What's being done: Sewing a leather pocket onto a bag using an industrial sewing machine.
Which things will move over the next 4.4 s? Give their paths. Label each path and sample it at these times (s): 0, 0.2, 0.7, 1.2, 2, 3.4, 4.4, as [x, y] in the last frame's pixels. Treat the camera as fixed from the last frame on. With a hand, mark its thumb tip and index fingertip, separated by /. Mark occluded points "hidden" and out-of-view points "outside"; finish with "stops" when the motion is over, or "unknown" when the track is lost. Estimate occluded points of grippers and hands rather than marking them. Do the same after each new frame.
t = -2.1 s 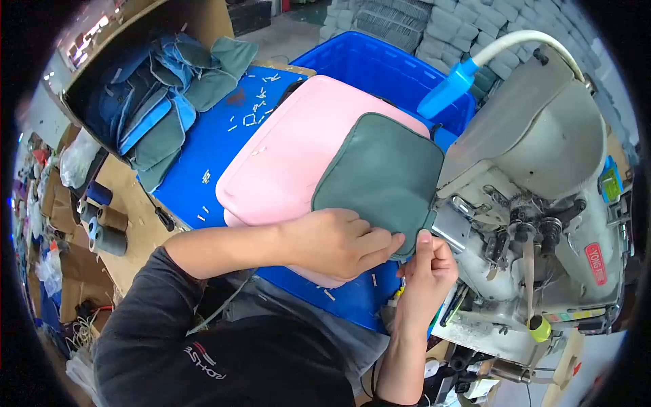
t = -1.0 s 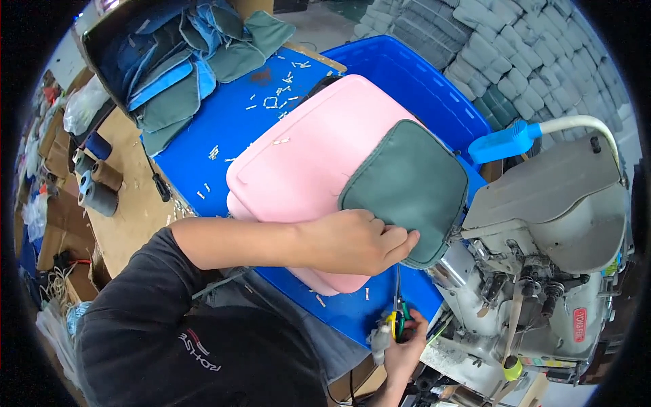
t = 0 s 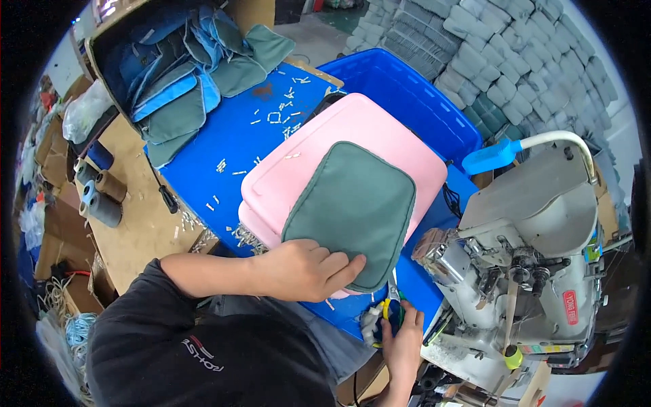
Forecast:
green fabric panel with piped edge: [352, 214] [343, 213] [355, 258] [352, 286] [340, 267] hidden hidden
scissors with green and yellow handles: [390, 308] [384, 305] [373, 343] stops
long green piping strip: [242, 297] [242, 297] [242, 297] [242, 297] [242, 297] [319, 327] [84, 302]
left hand: [328, 279]/[358, 259] [315, 273]/[344, 253] [365, 287]/[395, 254] [353, 262]/[386, 254] [352, 241]/[375, 230] [259, 317]/[270, 312] unknown
right hand: [385, 325]/[408, 303] [384, 320]/[406, 301] [383, 275]/[392, 273] [380, 294]/[390, 297] [383, 291]/[390, 293] [481, 319]/[457, 315] [472, 315]/[431, 325]

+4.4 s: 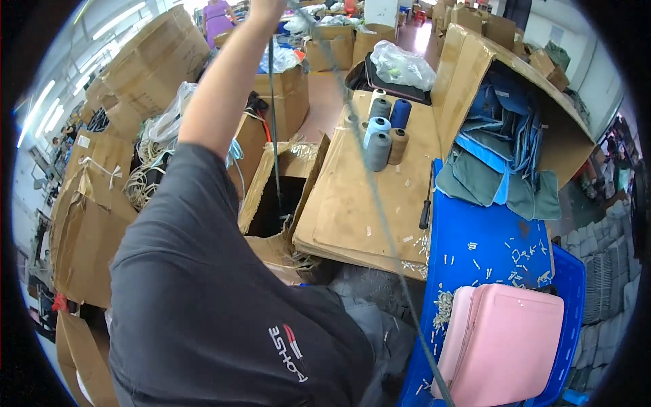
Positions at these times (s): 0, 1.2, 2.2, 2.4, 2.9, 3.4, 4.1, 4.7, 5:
long green piping strip: [381, 209] outside outside [481, 405] [487, 406] outside outside outside outside
green fabric panel with blue lining: [476, 177] [476, 177] [476, 177] [476, 177] [514, 201] [546, 352] [483, 375] [491, 384] [491, 383]
left hand: outside outside [515, 334]/[515, 336] [480, 199]/[496, 189] [529, 190]/[530, 187] [511, 378]/[524, 379] [499, 398]/[506, 396] outside outside

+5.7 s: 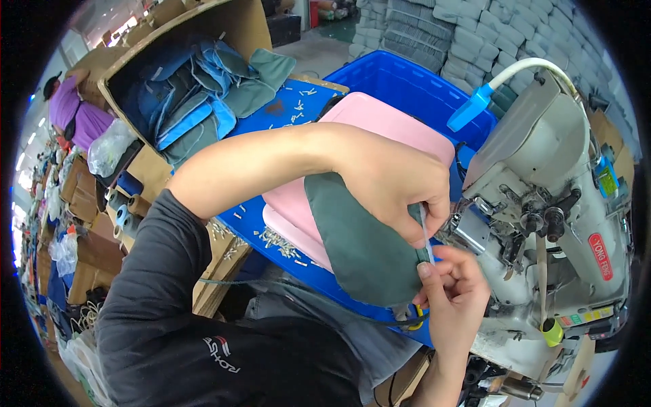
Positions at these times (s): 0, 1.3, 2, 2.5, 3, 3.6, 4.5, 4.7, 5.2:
long green piping strip: [422, 256] [445, 237] [443, 262] [444, 259] [386, 296] [409, 304] [413, 268] [400, 255] [402, 265]
green fabric panel with blue lining: [364, 240] [387, 225] [400, 213] [414, 200] [411, 195] [408, 199] [416, 174] [414, 172] [410, 178]
left hand: [410, 243]/[413, 236] [443, 212]/[439, 205] [460, 200]/[476, 196] [421, 242]/[437, 225] [428, 256]/[442, 244] [413, 279]/[432, 267] [424, 241]/[443, 235] [421, 229]/[445, 225] [425, 240]/[445, 233]
right hand: [424, 264]/[428, 265] [444, 246]/[436, 253] [453, 229]/[441, 239] [431, 280]/[421, 281] [341, 357]/[335, 341] [428, 257]/[423, 262] [439, 237]/[435, 236] [419, 233]/[413, 237] [420, 236]/[417, 239]

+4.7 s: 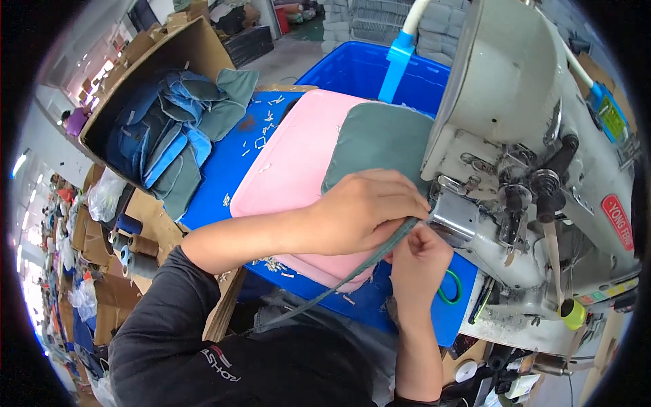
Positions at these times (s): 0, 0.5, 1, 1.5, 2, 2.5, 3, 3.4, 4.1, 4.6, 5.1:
long green piping strip: [378, 254] [384, 264] [379, 250] [350, 287] [361, 287] [377, 276] [384, 269] [384, 265] [382, 252] [380, 266] [381, 252]
green fabric panel with blue lining: [376, 161] [374, 169] [367, 170] [349, 203] [351, 206] [354, 197] [358, 182] [359, 177] [360, 173] [355, 187] [353, 194]
left hand: [395, 223]/[420, 214] [403, 234]/[424, 223] [397, 221]/[419, 218] [396, 236]/[422, 225] [398, 242]/[426, 230] [399, 245]/[424, 236] [404, 241]/[427, 230] [401, 240]/[423, 228] [395, 219]/[420, 214] [403, 235]/[420, 224] [396, 220]/[423, 213]
right hand: [400, 226]/[394, 231] [402, 229]/[399, 232] [404, 227]/[399, 235] [424, 230]/[417, 232] [425, 232]/[422, 236] [424, 237]/[419, 242] [429, 229]/[425, 229] [422, 227]/[417, 231] [407, 228]/[400, 232] [414, 232]/[404, 233] [408, 228]/[401, 233]

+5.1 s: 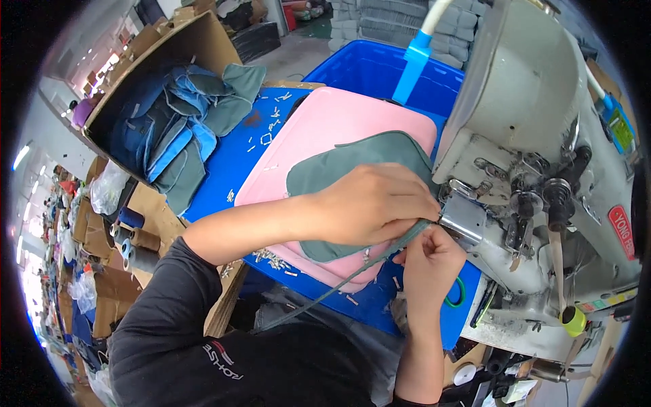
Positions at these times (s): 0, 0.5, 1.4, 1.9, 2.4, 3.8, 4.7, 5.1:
long green piping strip: [387, 252] [368, 287] [362, 289] [368, 289] [392, 277] [381, 306] [413, 296] [371, 298]
green fabric panel with blue lining: [361, 193] [364, 236] [378, 221] [383, 201] [382, 185] [393, 170] [393, 170] [388, 160]
left hand: [404, 221]/[431, 214] [404, 245]/[434, 231] [402, 254]/[424, 242] [412, 252]/[431, 239] [410, 255]/[431, 244] [311, 313]/[324, 285] [196, 268]/[233, 215] [402, 237]/[435, 224]
right hand: [415, 228]/[407, 234] [434, 229]/[427, 232] [427, 241]/[433, 228] [434, 232]/[439, 222] [429, 243]/[426, 243] [411, 264]/[399, 260] [401, 314]/[389, 305] [316, 363]/[319, 348]

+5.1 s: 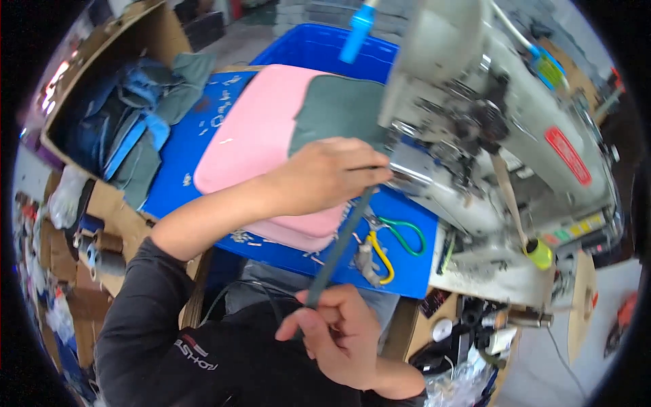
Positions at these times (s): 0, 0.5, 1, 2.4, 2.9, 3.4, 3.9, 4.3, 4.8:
long green piping strip: [341, 244] [351, 219] [364, 230] [366, 229] [359, 224] [371, 230] [346, 211] [354, 215] [372, 236]
green fabric panel with blue lining: [341, 122] [343, 128] [335, 134] [318, 162] [317, 154] [317, 155] [320, 148] [319, 153] [319, 156]
left hand: [360, 190]/[390, 173] [365, 175]/[380, 164] [371, 192]/[385, 178] [362, 196]/[390, 180] [366, 192]/[384, 178] [369, 208]/[390, 191] [376, 186]/[385, 171] [363, 191]/[382, 177] [369, 218]/[390, 197]
right hand: [301, 317]/[300, 299] [365, 180]/[360, 188] [369, 188]/[369, 192] [394, 178]/[387, 180] [376, 203]/[383, 185] [384, 191]/[390, 174] [363, 201]/[352, 198] [368, 200]/[388, 175] [373, 207]/[398, 179]

